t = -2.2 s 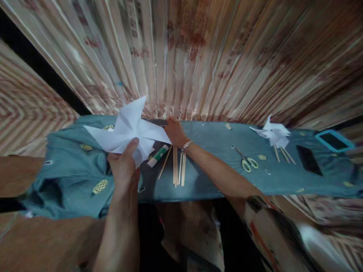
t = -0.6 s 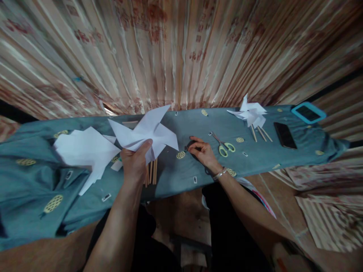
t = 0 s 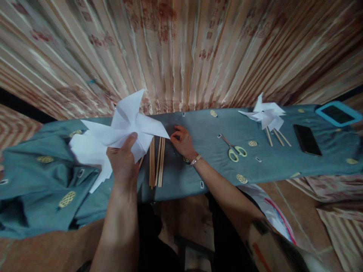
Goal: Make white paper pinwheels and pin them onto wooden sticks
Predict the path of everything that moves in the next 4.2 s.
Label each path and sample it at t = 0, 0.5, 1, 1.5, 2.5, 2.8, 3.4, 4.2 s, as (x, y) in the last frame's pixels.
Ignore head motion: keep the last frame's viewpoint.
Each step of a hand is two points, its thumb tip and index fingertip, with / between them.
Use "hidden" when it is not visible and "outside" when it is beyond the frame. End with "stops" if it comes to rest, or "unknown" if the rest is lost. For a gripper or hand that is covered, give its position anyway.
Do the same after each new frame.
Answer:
white paper pinwheel: (128, 129) (119, 132) (148, 134) (161, 137) (168, 133) (170, 135) (183, 141) (192, 146)
left hand: (138, 132)/(130, 130) (129, 135)/(122, 131) (155, 138)/(149, 136) (171, 139)/(163, 139) (176, 136)/(170, 132) (177, 138)/(172, 134) (188, 145)/(183, 141) (195, 151)/(194, 145)
right hand: (172, 138)/(169, 139) (171, 130)/(168, 132) (196, 156)/(192, 155) (190, 153)/(189, 154) (199, 158)/(194, 159) (199, 160)/(195, 162) (212, 148)/(211, 147) unknown

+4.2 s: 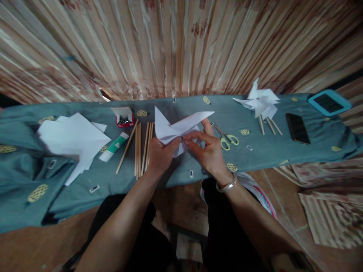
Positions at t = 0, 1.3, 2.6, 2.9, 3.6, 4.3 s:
left hand: (182, 138)/(181, 132) (180, 139)/(178, 135) (182, 138)/(180, 134) (184, 139)/(179, 137) stops

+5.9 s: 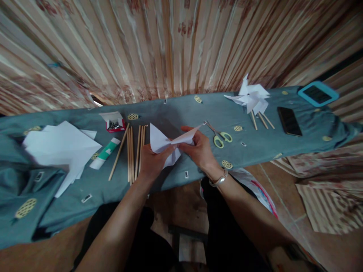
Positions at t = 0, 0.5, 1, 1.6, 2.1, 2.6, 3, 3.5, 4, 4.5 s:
white paper pinwheel: (171, 142) (172, 141) (172, 140) (168, 141) (169, 141) (181, 146) (184, 156) (185, 161) (181, 167) (199, 156)
thin wooden stick: hidden hidden hidden hidden hidden hidden (141, 154) (144, 155) (151, 152) (177, 148)
left hand: (175, 145)/(171, 142) (174, 145)/(171, 140) (174, 145)/(170, 142) (169, 146)/(168, 143) (169, 148)/(167, 143) (153, 151)/(156, 143) (141, 147)/(145, 144) (144, 147)/(144, 148) (152, 151)/(152, 152) (176, 154)/(177, 155)
right hand: (175, 144)/(180, 130) (174, 143)/(179, 132) (174, 144)/(179, 132) (169, 144)/(174, 134) (172, 143)/(178, 131) (188, 145)/(187, 138) (188, 153)/(180, 139) (189, 157)/(182, 140) (189, 162)/(181, 143) (201, 153)/(202, 130)

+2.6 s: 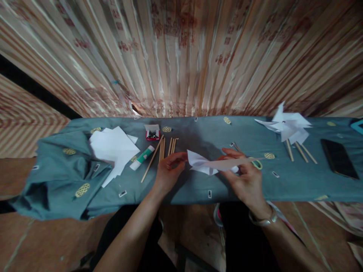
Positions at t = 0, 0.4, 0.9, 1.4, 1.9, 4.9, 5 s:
white paper pinwheel: (213, 164) (217, 175) (219, 181) (218, 187) (234, 180) hidden hidden
thin wooden stick: hidden (170, 163) (172, 164) (185, 164) (210, 166) (217, 171) (217, 171)
left hand: (185, 163)/(188, 156) (172, 157)/(175, 154) (174, 157)/(173, 158) (186, 164)/(185, 164) (209, 171)/(208, 172) (208, 174)/(210, 175) (208, 173)/(210, 175)
right hand: (220, 165)/(220, 158) (221, 173)/(216, 159) (222, 178)/(219, 161) (224, 183)/(223, 165) (235, 176)/(241, 155) unknown

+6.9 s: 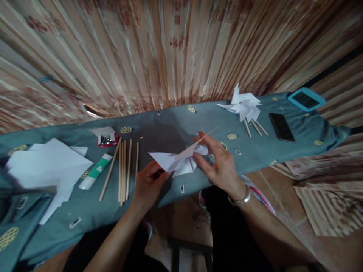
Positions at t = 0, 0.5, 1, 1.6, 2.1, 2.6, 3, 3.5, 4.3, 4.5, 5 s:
white paper pinwheel: (183, 159) (172, 138) (154, 129) (150, 125) (153, 122) (163, 124) (162, 124) (163, 124) (172, 128) (172, 129) (169, 127)
thin wooden stick: (170, 166) (163, 160) (153, 165) (153, 163) (157, 159) (163, 161) (163, 161) (165, 166) (168, 167) (169, 166) (168, 162)
silver thumbtack: hidden (173, 138) (154, 129) (150, 125) (154, 122) (164, 124) (163, 124) (164, 124) (173, 128) (173, 129) (170, 127)
left hand: (171, 171)/(172, 166) (166, 164)/(163, 161) (157, 157)/(153, 153) (155, 158)/(154, 153) (160, 162)/(156, 157) (167, 163)/(163, 158) (167, 163)/(162, 158) (168, 164)/(164, 157) (172, 169)/(167, 162) (173, 169)/(168, 163) (171, 166)/(167, 161)
right hand: (194, 155)/(195, 134) (204, 145)/(219, 120) (177, 161)/(175, 160) (153, 183)/(154, 184) (163, 172)/(165, 170) (183, 142)/(186, 138) (178, 147)/(182, 142) (171, 155)/(176, 148) (198, 130)/(203, 123) (195, 133)/(200, 125) (192, 137)/(195, 131)

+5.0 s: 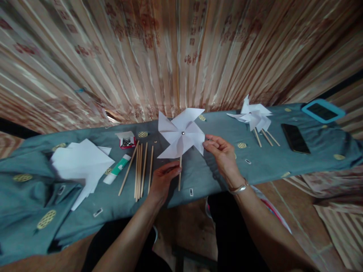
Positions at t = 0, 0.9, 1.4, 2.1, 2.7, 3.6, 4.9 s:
right hand: (203, 143)/(206, 137) (193, 152)/(195, 145) (184, 160)/(186, 152) (211, 140)/(216, 133) (206, 143)/(209, 136) (194, 154)/(198, 146) (210, 140)/(213, 132)

